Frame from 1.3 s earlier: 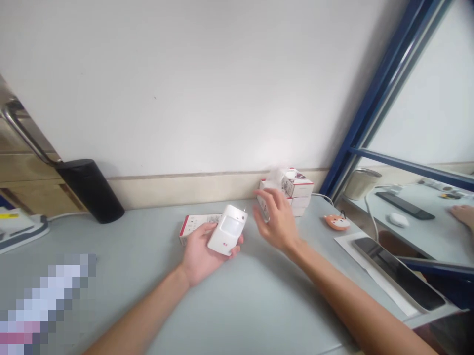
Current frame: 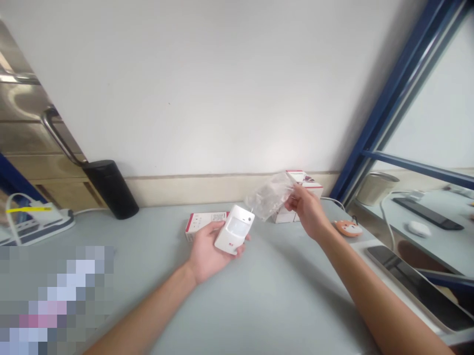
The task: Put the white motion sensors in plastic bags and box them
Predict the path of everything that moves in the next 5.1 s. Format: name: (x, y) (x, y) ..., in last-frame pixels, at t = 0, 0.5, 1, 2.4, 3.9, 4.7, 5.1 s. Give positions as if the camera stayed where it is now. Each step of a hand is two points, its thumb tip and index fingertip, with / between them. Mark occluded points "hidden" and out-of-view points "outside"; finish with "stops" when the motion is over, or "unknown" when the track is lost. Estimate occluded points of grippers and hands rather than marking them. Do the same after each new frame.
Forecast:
white motion sensor with antenna: (235, 230) (235, 232) (240, 234) (245, 227) (238, 218) (239, 215) (232, 235)
clear plastic bag: (270, 195) (261, 202) (248, 213) (246, 223) (241, 218) (241, 215) (232, 235)
left hand: (227, 222)/(241, 221) (228, 222)/(242, 223) (235, 223)/(246, 220) (254, 243)/(247, 222) (240, 224)/(235, 212) (228, 208)/(230, 227) (231, 214)/(231, 219)
right hand: (292, 183)/(290, 190) (280, 191)/(277, 200) (257, 206)/(245, 212) (248, 249)/(237, 234) (260, 209)/(258, 213) (258, 216)/(260, 209) (239, 257)/(237, 208)

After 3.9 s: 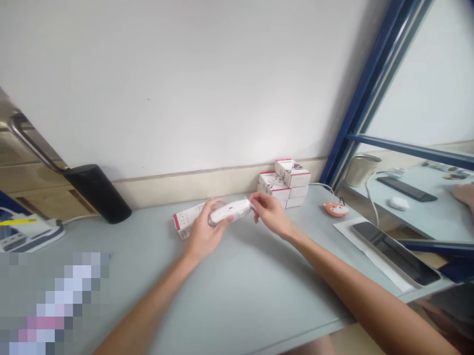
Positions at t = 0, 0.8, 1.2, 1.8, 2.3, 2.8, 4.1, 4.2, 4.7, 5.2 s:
white motion sensor with antenna: (230, 211) (231, 207) (225, 227) (245, 201) (247, 198) (245, 194) (252, 198) (247, 201) (239, 205) (230, 210)
clear plastic bag: (233, 210) (233, 207) (225, 227) (245, 201) (247, 198) (245, 194) (252, 198) (248, 200) (240, 205) (230, 210)
white and red carton: (190, 219) (190, 219) (190, 219) (202, 213) (226, 219) (227, 218) (227, 220) (227, 221) (223, 220) (231, 220)
left hand: (232, 216)/(227, 205) (219, 202)/(222, 220) (222, 207)/(224, 212) (209, 217)/(207, 201) (231, 223)/(228, 202) (232, 223)/(225, 202) (236, 226)/(230, 204) (236, 227)/(229, 203) (235, 225)/(219, 205) (240, 229)/(211, 198)
right hand: (250, 200)/(249, 204) (249, 206)/(251, 200) (233, 246)/(227, 201) (242, 216)/(250, 188) (243, 213)/(254, 194) (243, 212)/(250, 193) (246, 209)/(253, 189) (244, 208)/(252, 191) (237, 227)/(230, 205) (267, 188)/(264, 175)

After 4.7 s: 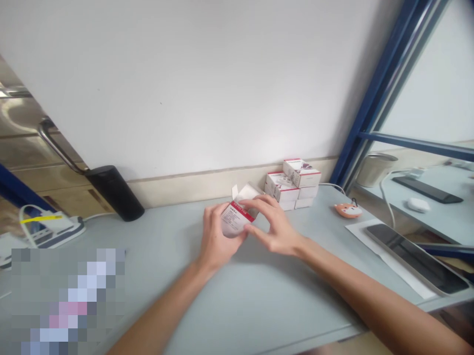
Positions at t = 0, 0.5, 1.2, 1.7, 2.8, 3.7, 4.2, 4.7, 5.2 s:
white motion sensor with antenna: (248, 205) (239, 210) (239, 216) hidden hidden hidden hidden hidden hidden
clear plastic bag: (248, 205) (239, 210) (239, 216) hidden hidden hidden hidden hidden hidden
white and red carton: (234, 219) (239, 220) (241, 218) (242, 224) (241, 220) (244, 220) (243, 215) (233, 217) (238, 217)
small white mounting bracket: hidden hidden (290, 187) (243, 215) (242, 214) (244, 215) (237, 211) (230, 208) (234, 211)
left hand: (244, 225)/(229, 205) (249, 229)/(220, 198) (249, 231)/(228, 204) (255, 233)/(239, 214) (246, 227)/(243, 211) (246, 227)/(248, 210) (243, 224)/(249, 215) (246, 222)/(223, 199) (247, 227)/(231, 207)
right hand: (247, 227)/(240, 205) (275, 189)/(272, 175) (276, 186)/(279, 185) (249, 218)/(244, 222) (280, 189)/(279, 181) (273, 200)/(262, 197) (257, 214)/(249, 212) (259, 204)/(256, 200) (247, 218)/(251, 188)

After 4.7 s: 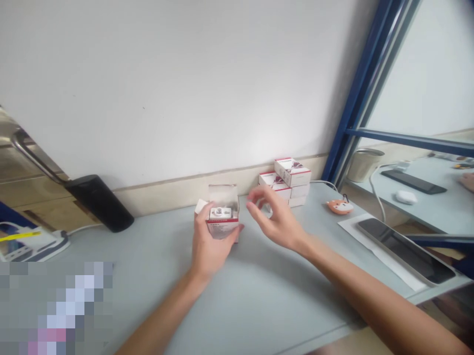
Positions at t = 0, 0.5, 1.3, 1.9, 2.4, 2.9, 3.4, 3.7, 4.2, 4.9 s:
white and red carton: (223, 222) (229, 221) (229, 228) (229, 228) (226, 229) (219, 227) (217, 226) (201, 210) (201, 210) (204, 207)
left hand: (238, 225)/(212, 203) (239, 230)/(220, 212) (240, 231)/(222, 216) (240, 231)/(230, 216) (235, 233)/(227, 217) (210, 210)/(211, 216) (205, 222)/(206, 214) (192, 215)/(196, 209) (210, 220)/(207, 206) (213, 220)/(214, 209)
right hand: (249, 207)/(246, 203) (238, 222)/(241, 190) (241, 221)/(234, 214) (242, 218)/(236, 215) (235, 228)/(227, 223) (230, 253)/(222, 225) (232, 241)/(216, 232) (215, 226)/(199, 219) (218, 221)/(207, 215) (286, 177)/(296, 165)

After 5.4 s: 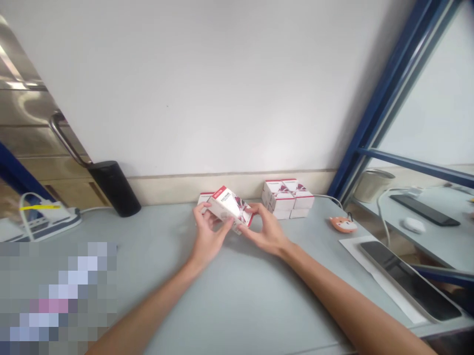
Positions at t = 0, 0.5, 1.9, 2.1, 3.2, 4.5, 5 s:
white and red carton: (230, 207) (237, 218) (229, 217) (228, 216) (226, 223) (213, 226) (213, 226)
white motion sensor with antenna: hidden hidden hidden hidden hidden (249, 223) (256, 239)
clear plastic bag: hidden hidden hidden hidden hidden (248, 218) (262, 215)
left hand: (231, 219)/(213, 208) (232, 231)/(235, 206) (229, 226)/(229, 200) (228, 225)/(228, 201) (219, 230)/(238, 210) (246, 225)/(247, 218) (256, 244)/(260, 232)
right hand: (240, 228)/(247, 214) (238, 236)/(241, 202) (251, 228)/(237, 210) (253, 229)/(243, 224) (242, 231)/(242, 231) (268, 192)/(262, 199) (282, 192)/(284, 191)

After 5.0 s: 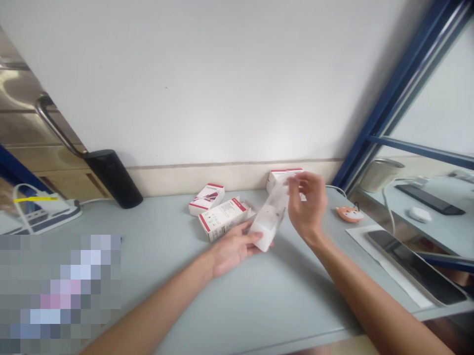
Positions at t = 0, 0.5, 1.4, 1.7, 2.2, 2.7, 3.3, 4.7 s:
white motion sensor with antenna: (264, 228) (256, 231) (246, 221) (260, 235) (261, 236) (259, 239) (257, 240) (247, 228)
clear plastic bag: (276, 203) (257, 195) stops
left hand: (265, 233)/(268, 222) (247, 221)/(255, 212) (239, 214)/(253, 209) (252, 224)/(267, 225) (256, 223)/(270, 236) (251, 229)/(267, 224) (248, 229)/(263, 221) (240, 220)/(252, 213)
right hand: (294, 180)/(296, 179) (271, 204)/(259, 199) (265, 189)/(262, 199) (315, 164)/(311, 168) (335, 165)/(338, 165) (336, 159)/(336, 168) (334, 163)/(340, 172) (268, 201)/(271, 212)

